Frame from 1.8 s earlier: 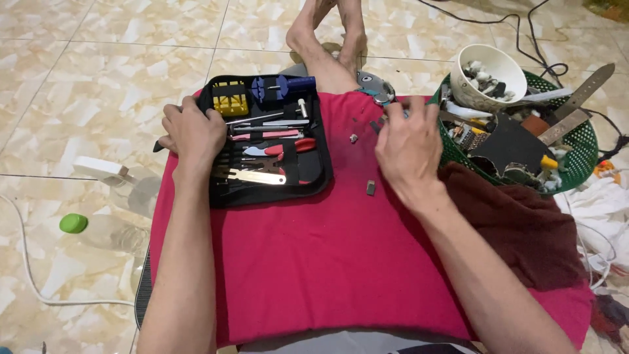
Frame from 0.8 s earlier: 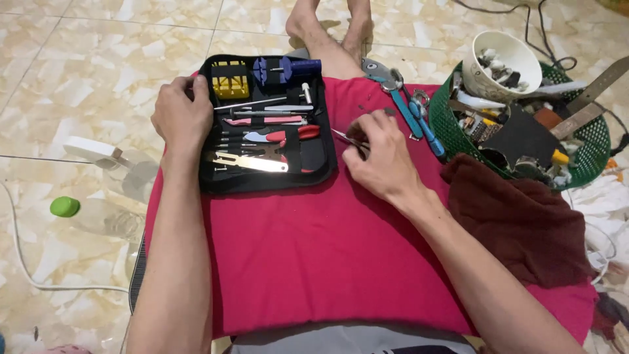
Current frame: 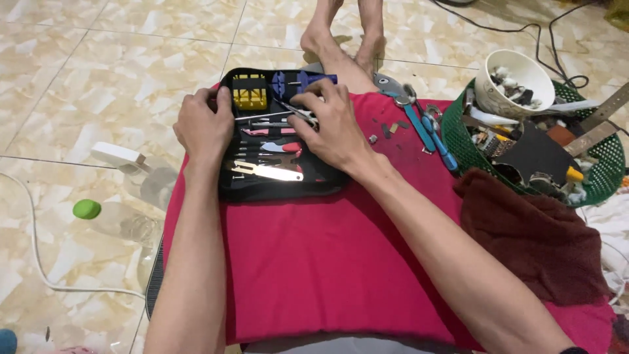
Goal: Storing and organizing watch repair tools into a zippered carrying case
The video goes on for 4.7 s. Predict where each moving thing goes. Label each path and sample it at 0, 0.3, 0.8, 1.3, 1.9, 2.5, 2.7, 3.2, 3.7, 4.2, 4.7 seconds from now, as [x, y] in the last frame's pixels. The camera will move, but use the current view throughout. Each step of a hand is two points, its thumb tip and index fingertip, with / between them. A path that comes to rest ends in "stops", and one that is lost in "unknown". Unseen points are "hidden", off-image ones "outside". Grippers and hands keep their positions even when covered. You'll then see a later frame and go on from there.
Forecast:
small white-handled scissors: [300, 112] [301, 116] [311, 122] stops
left hand: [224, 89]/[216, 94] [226, 84]/[218, 91] [232, 83]/[220, 83] [234, 74]/[224, 79] [230, 76]/[220, 78] [235, 76]/[220, 80] [232, 76]/[221, 82] [226, 75]/[216, 78] [230, 87]/[213, 70] [185, 60]/[210, 86] [202, 86]/[208, 99]
right hand: [292, 120]/[293, 104] [304, 127]/[300, 116] [308, 210]/[301, 153] [279, 179]/[283, 175] [289, 146]/[299, 139] [338, 84]/[337, 75] [333, 87]/[331, 80] [326, 94]/[328, 71] [340, 84]/[335, 73] [337, 100]/[344, 100] [314, 204]/[316, 183]

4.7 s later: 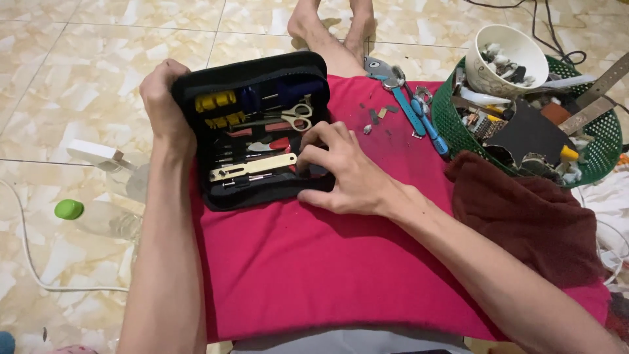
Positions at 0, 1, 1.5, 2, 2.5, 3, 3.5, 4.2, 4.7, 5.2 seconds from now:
black zippered tool case: [258, 131] [262, 129] [259, 132] [264, 139] [266, 138] [270, 140] [272, 142] [271, 150] [267, 144] [268, 139]
left hand: [176, 75]/[183, 89] [186, 90]/[221, 72] [189, 102]/[235, 85] [229, 117]/[246, 112] [246, 147]/[249, 118] [286, 100]/[260, 118] [288, 95]/[269, 124] [295, 123]/[261, 133] [289, 114]/[261, 127] [292, 108]/[280, 113]
right hand: [299, 195]/[301, 173] [348, 117]/[352, 112] [301, 184]/[304, 151] [305, 177]/[325, 126] [305, 170]/[338, 94] [307, 169]/[315, 128] [329, 109]/[317, 91] [327, 105]/[330, 90] [316, 93]/[321, 76] [319, 81]/[324, 67]

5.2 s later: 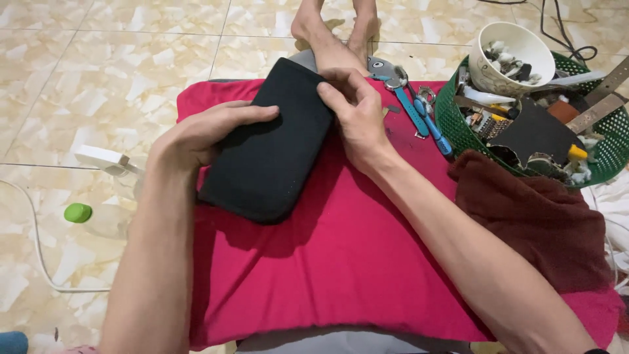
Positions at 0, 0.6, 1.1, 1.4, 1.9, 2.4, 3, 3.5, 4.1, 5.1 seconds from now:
black zippered tool case: [268, 142] [248, 133] [277, 150] [274, 153] [273, 156] [270, 156] [266, 149] [267, 144] [257, 128] [263, 94]
left hand: [291, 111]/[281, 116] [261, 109]/[256, 113] [293, 127]/[273, 110] [287, 129]/[268, 111] [294, 132]/[282, 118] [291, 134]/[285, 126] [285, 123]/[267, 111] [287, 116]/[265, 103] [258, 99]/[267, 115] [239, 62]/[252, 71]
right hand: [319, 83]/[323, 69] [306, 86]/[310, 77] [319, 106]/[317, 90] [314, 113]/[310, 100] [316, 108]/[315, 100] [320, 108]/[311, 96] [340, 96]/[338, 93] [320, 100]/[322, 93] [340, 82]/[336, 90] [290, 152]/[294, 152]

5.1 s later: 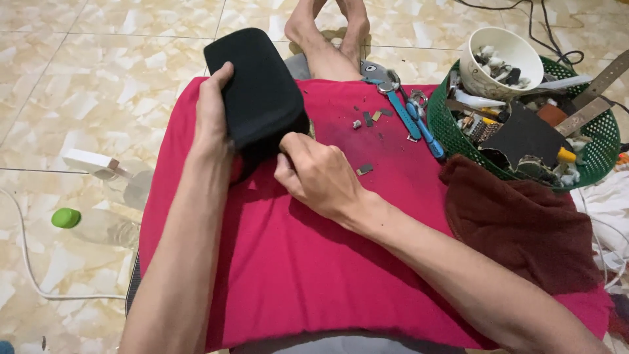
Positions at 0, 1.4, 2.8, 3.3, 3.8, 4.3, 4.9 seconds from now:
black zippered tool case: [257, 97] [283, 113] [288, 116] [279, 115] [277, 125] [277, 125] [268, 121]
thin metal pin punch: hidden hidden [292, 106] [247, 79] [285, 95] [303, 81] [357, 85]
left hand: [233, 66]/[246, 75] [279, 84]/[255, 90] [295, 112]/[294, 109] [251, 81]/[256, 79] [283, 85]/[287, 79] [300, 96]/[302, 94] [292, 142]/[285, 69]
right hand: [285, 156]/[288, 155] [396, 123]/[401, 107] [364, 120]/[361, 117] [290, 136]/[302, 119] [316, 133]/[315, 130] [299, 108]/[309, 93] [335, 97]/[333, 105]

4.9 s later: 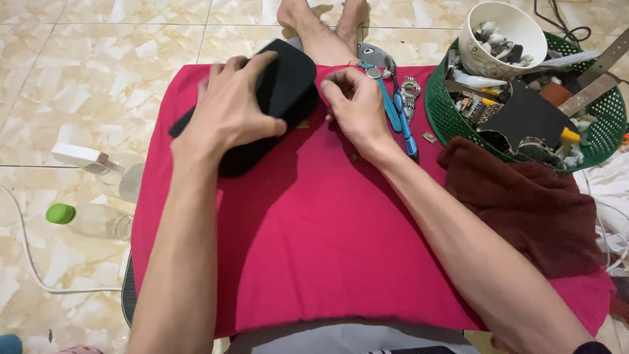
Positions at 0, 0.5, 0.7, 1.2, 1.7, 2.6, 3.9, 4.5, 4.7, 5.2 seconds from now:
thin metal pin punch: [348, 68] [331, 69] [325, 66] [330, 64] [320, 68] [330, 60] hidden hidden [311, 105] [300, 154]
left hand: [281, 130]/[271, 53] [283, 155]/[291, 73] [267, 60]/[266, 71] [279, 74]/[268, 84] [279, 76]/[269, 85] [256, 138]/[279, 64] [261, 56]/[196, 59] [259, 53]/[191, 51] stops
right hand: [325, 82]/[324, 90] [314, 95]/[314, 98] [311, 94]/[315, 99] [316, 92]/[309, 87] [315, 91]/[311, 92] [316, 92]/[314, 85] [273, 161]/[294, 157] [290, 150]/[304, 154] [303, 133]/[312, 138] [319, 173]/[315, 167]

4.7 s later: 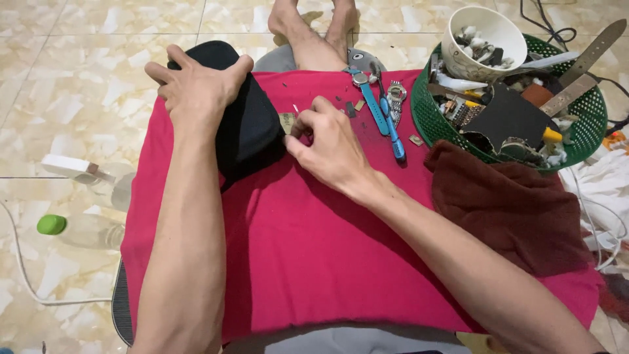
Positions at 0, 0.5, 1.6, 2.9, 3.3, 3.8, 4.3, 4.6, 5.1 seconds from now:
thin metal pin punch: [297, 111] [287, 159] [280, 169] hidden hidden hidden hidden hidden hidden
left hand: [244, 59]/[177, 60] [247, 59]/[179, 59] [255, 58]/[176, 55] [243, 56]/[185, 63] [249, 60]/[187, 63] [249, 64]/[187, 61] [249, 63]/[187, 63] [266, 90]/[210, 61] [258, 85]/[202, 57]
right hand: [290, 138]/[299, 143] [305, 178]/[301, 172] [283, 173]/[272, 165] [280, 171]/[274, 166] [272, 147]/[291, 136] [284, 153]/[292, 154] [255, 176]/[274, 180] [259, 172]/[271, 179] [265, 195]/[258, 182]

